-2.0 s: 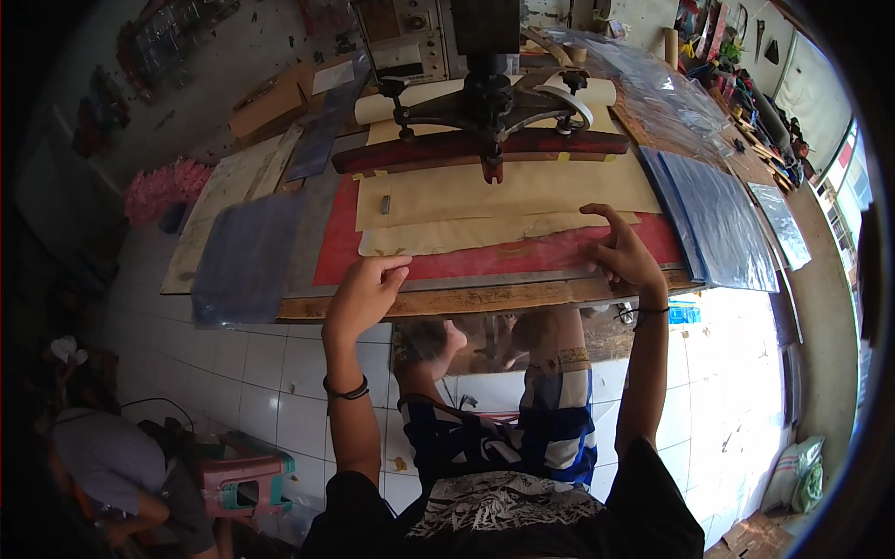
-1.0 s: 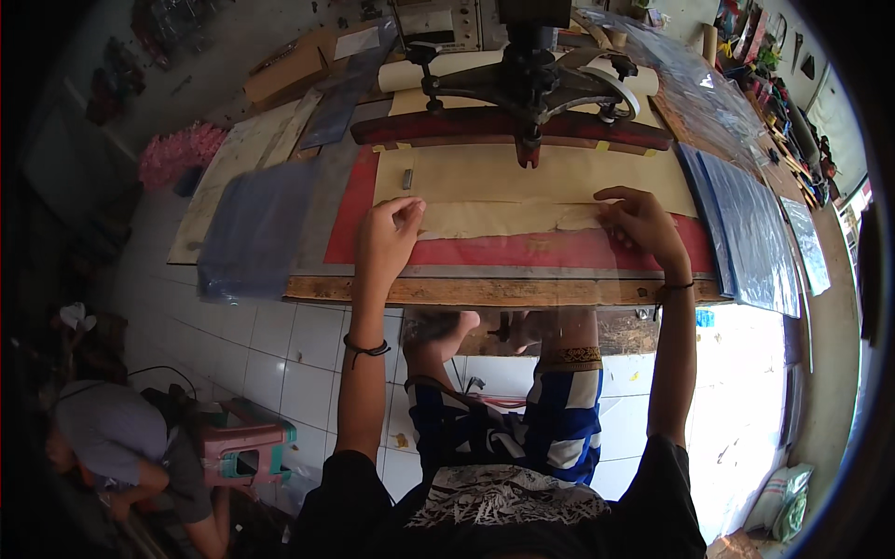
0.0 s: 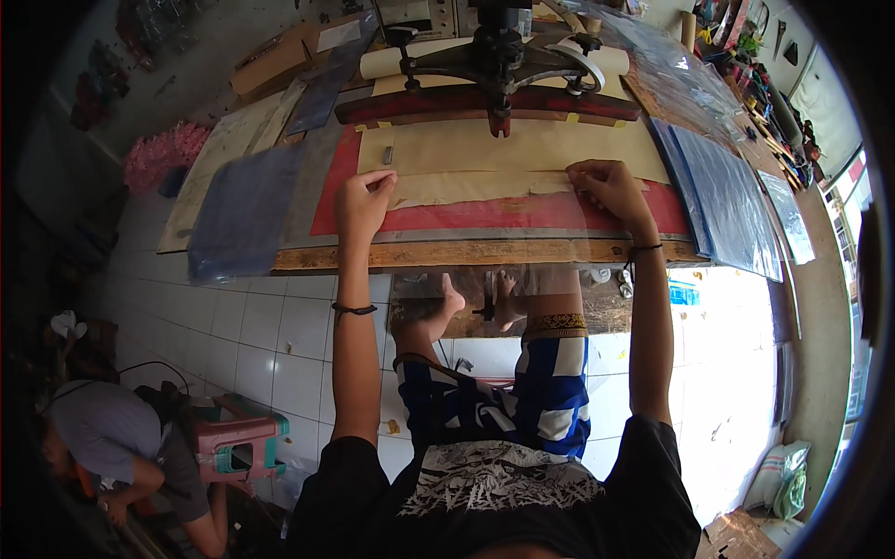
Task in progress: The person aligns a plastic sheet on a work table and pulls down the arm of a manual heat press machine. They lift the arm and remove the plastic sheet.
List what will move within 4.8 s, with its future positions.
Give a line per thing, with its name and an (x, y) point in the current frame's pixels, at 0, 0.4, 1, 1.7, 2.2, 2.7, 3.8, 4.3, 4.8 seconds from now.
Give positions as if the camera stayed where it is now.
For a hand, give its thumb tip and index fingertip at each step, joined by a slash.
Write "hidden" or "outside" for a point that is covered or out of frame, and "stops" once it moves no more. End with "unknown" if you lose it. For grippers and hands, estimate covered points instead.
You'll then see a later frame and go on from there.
left hand: (393, 176)/(388, 174) (392, 174)/(388, 173) (395, 178)/(387, 172) (394, 176)/(387, 175) (392, 177)/(384, 176) (390, 178)/(384, 177) (410, 204)/(407, 185) (405, 205)/(405, 192) (401, 202)/(404, 195)

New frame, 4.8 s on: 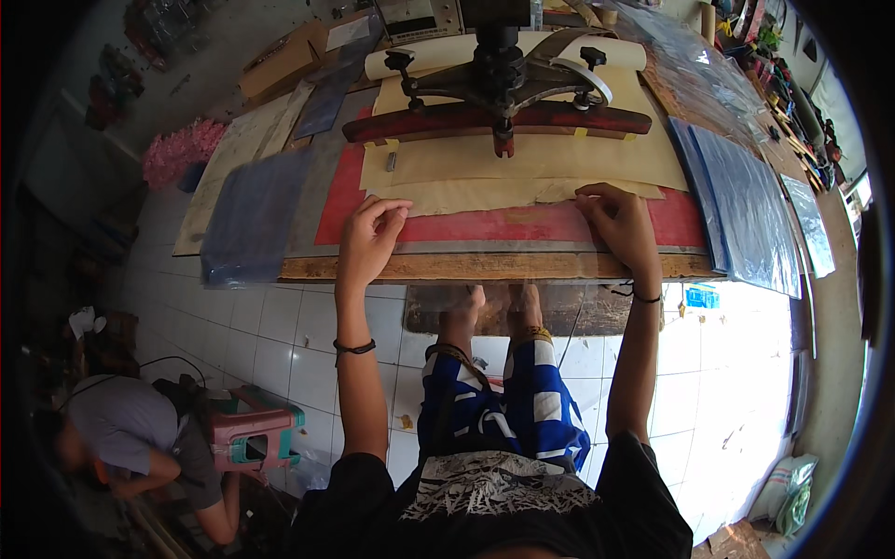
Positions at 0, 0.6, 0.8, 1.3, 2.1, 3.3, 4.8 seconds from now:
clear plastic sheet: (492, 233) (493, 230) (492, 230) (493, 229) (472, 235) (503, 223) (499, 225)
left hand: (403, 212)/(407, 204) (399, 206)/(404, 200) (399, 208)/(403, 200) (404, 209)/(409, 202) (406, 213)/(406, 201) (456, 191)/(435, 157) (464, 202)/(466, 168)
right hand: (584, 199)/(583, 195) (584, 199)/(584, 196) (583, 198)/(584, 195) (586, 197)/(587, 194) (540, 217)/(537, 197) (574, 186)/(576, 148) (523, 208)/(527, 167)

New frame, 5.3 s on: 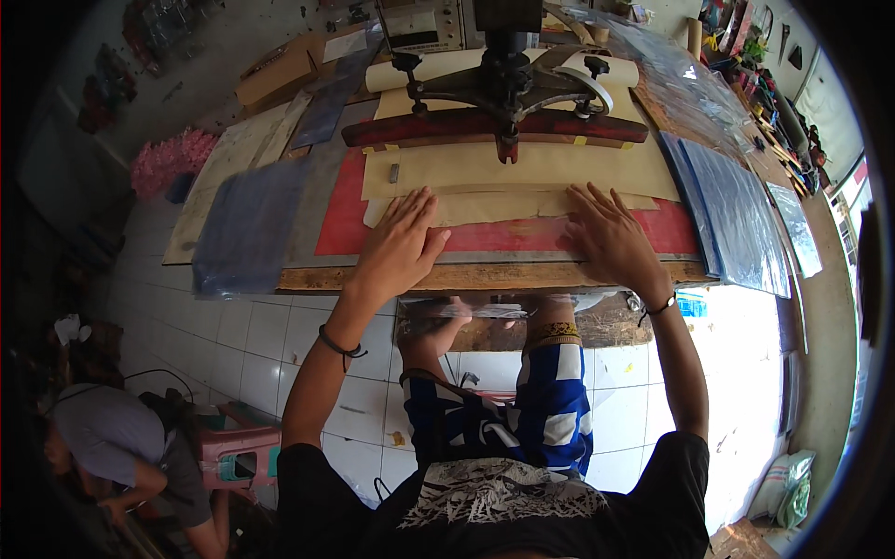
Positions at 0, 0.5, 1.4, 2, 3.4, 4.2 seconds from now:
clear plastic sheet: (503, 243) (503, 207) (495, 203) (492, 202) (487, 207) (482, 209)
left hand: (441, 226)/(428, 188) (451, 180)/(432, 149) (433, 171)/(413, 144) (430, 169)/(407, 145) (403, 187)/(401, 169) (403, 188)/(404, 177)
right hand: (572, 231)/(575, 193) (550, 181)/(556, 152) (539, 168)/(544, 146) (543, 178)/(545, 154) (558, 185)/(552, 170) (566, 196)/(552, 183)

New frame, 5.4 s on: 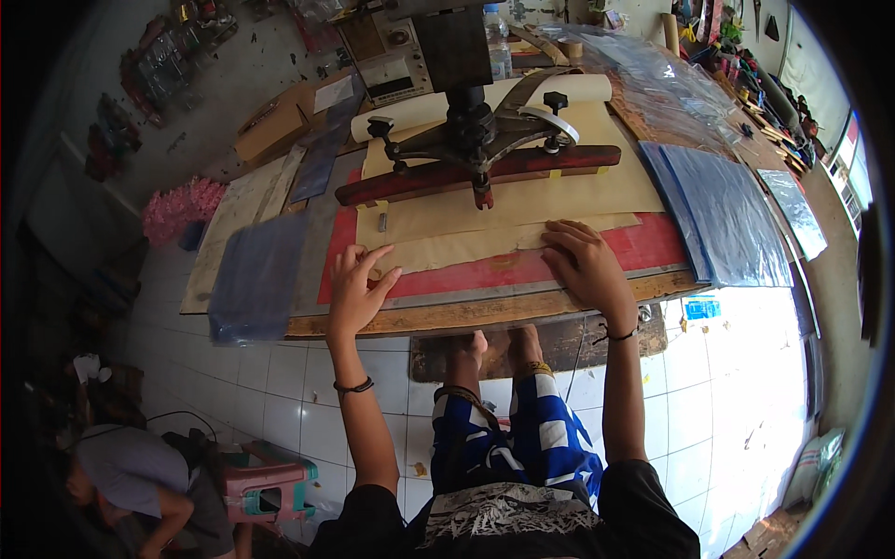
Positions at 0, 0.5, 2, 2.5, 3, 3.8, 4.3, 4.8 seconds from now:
clear plastic sheet: (468, 256) (471, 255) (472, 256) (472, 253) (473, 255) (477, 281) (494, 276) (501, 277)
left hand: (399, 274)/(389, 247) (395, 273)/(389, 251) (392, 272)/(388, 255) (395, 269)/(389, 252) (398, 269)/(391, 250) (423, 276)/(417, 267) (462, 254)/(455, 230) (473, 252)/(468, 242)
right hand: (552, 253)/(551, 238) (553, 254)/(551, 237) (554, 255)/(552, 239) (555, 252)/(552, 237) (556, 230)/(554, 220) (558, 266)/(551, 248) (546, 240)/(547, 219) (549, 241)/(549, 227)

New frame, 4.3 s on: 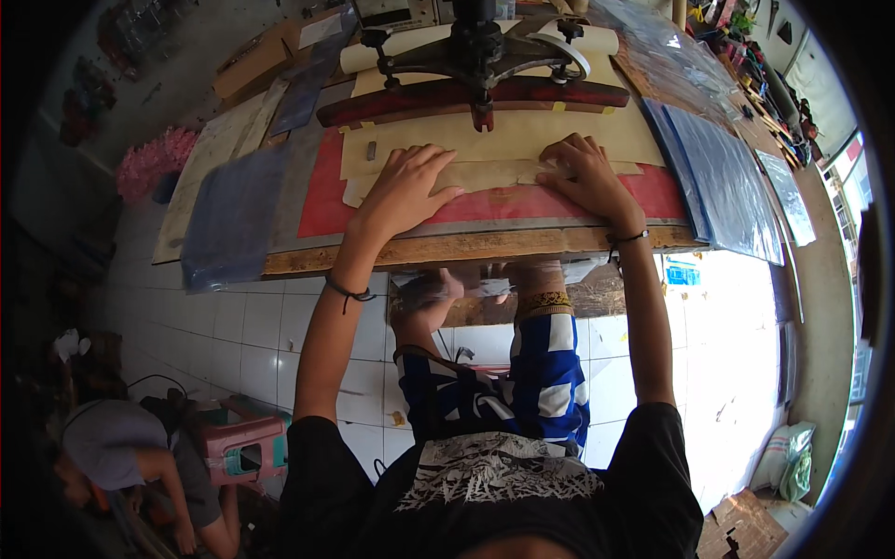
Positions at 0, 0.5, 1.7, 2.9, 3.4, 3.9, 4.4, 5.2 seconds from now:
left hand: (457, 187)/(451, 162) (469, 185)/(464, 175) (448, 167)/(452, 158) (395, 210)/(386, 209) (392, 209)/(394, 168) (384, 198)/(382, 165) (382, 189)/(387, 182) (374, 182)/(371, 167)
right hand: (545, 180)/(548, 160) (550, 181)/(551, 167) (545, 181)/(552, 130) (569, 148)/(569, 122) (576, 144)/(575, 119) stops

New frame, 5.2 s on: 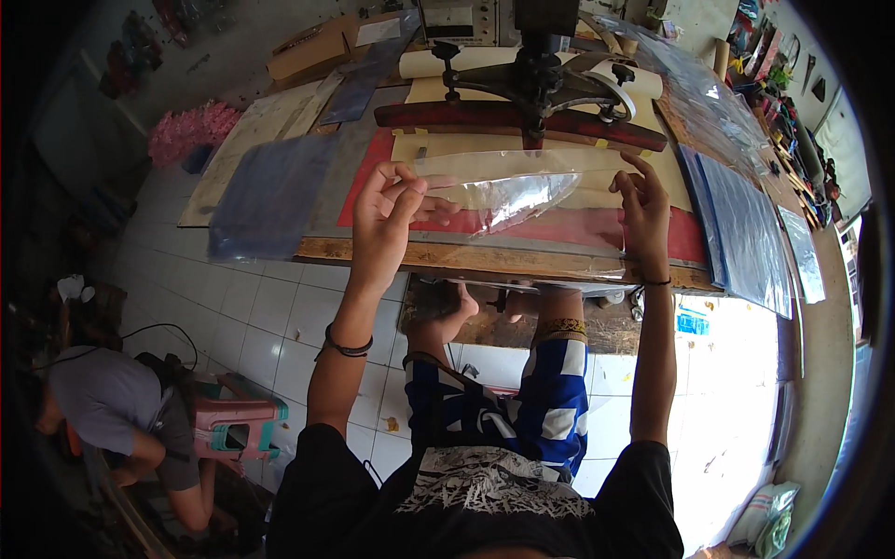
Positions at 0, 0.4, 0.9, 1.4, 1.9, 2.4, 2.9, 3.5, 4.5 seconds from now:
clear plastic sheet: (517, 218) (535, 227) (548, 232) (564, 232) (565, 254) (567, 265) (270, 150) (267, 195) (269, 197)
left hand: (427, 182)/(424, 168) (475, 201)/(470, 180) (524, 203)/(512, 207) (496, 229)/(486, 230) (474, 249)/(468, 249) (467, 255)/(452, 258) (216, 168)/(227, 171) (257, 208)/(254, 202) (258, 222)/(259, 232)
right hand: (618, 175)/(620, 153) (615, 176)/(615, 158) (609, 179)/(605, 165) (654, 186)/(644, 164) (684, 211)/(673, 186) (688, 214)/(676, 187) (613, 224)/(609, 208) stops

